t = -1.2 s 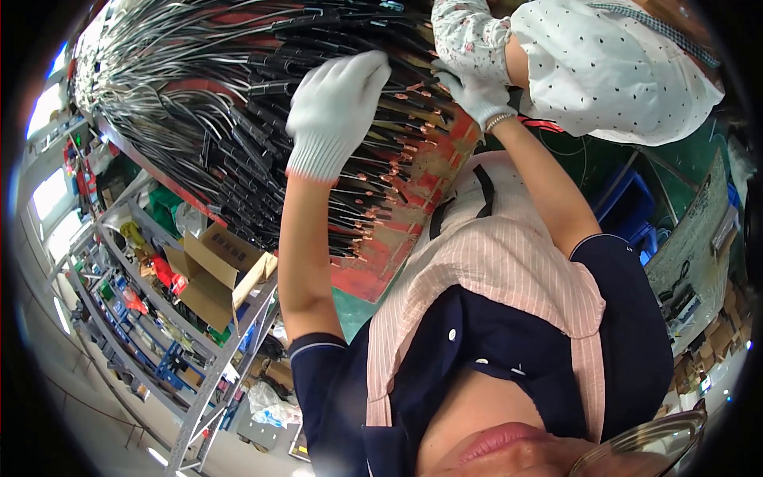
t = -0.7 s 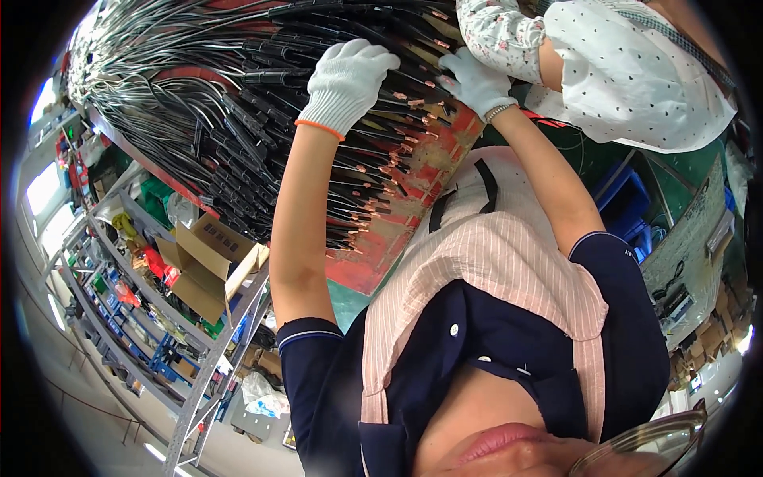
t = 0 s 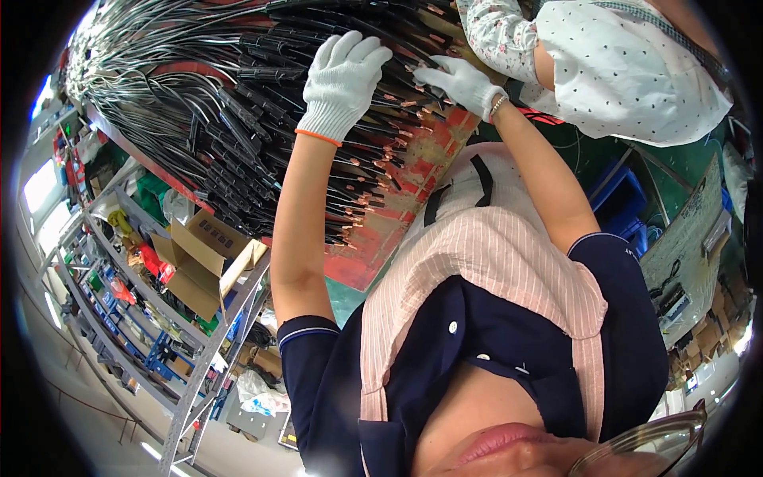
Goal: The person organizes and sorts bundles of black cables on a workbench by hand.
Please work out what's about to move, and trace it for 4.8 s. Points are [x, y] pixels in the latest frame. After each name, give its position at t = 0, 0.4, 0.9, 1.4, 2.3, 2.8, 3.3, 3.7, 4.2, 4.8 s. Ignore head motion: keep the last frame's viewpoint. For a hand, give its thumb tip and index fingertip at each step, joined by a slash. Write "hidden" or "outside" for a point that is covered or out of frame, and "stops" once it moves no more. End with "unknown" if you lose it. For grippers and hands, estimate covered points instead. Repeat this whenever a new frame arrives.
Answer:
black cable with copper tip: [379, 33] [382, 31] [399, 37] [399, 37] hidden hidden hidden hidden hidden hidden
black cable with copper tip: hidden hidden hidden hidden hidden hidden [357, 94] [355, 82] [345, 69] [346, 66]
left hand: [378, 70]/[386, 54] [376, 61]/[391, 41] [381, 56]/[390, 46] [385, 57]/[390, 43] [362, 96]/[378, 67] [348, 95]/[359, 75] [350, 90]/[359, 79] [354, 84]/[348, 70] [372, 100]/[371, 79] [362, 102]/[370, 92]
right hand: [415, 73]/[419, 73] [418, 72]/[429, 79] [468, 87]/[463, 92] [438, 89]/[444, 82] [458, 87]/[440, 95] [419, 98]/[424, 97] [397, 110]/[406, 101] [492, 103]/[479, 110] [421, 119]/[430, 107] [429, 109]/[429, 117]

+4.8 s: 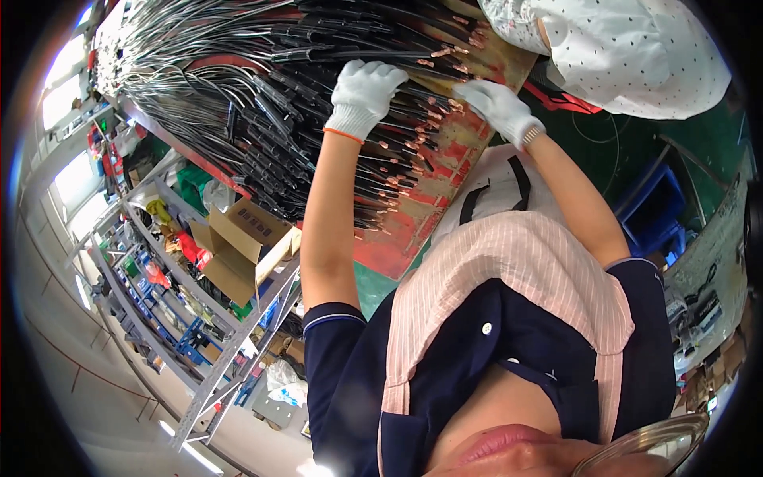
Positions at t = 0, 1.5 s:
right hand: [459, 92]/[461, 102] [440, 119]/[440, 117]

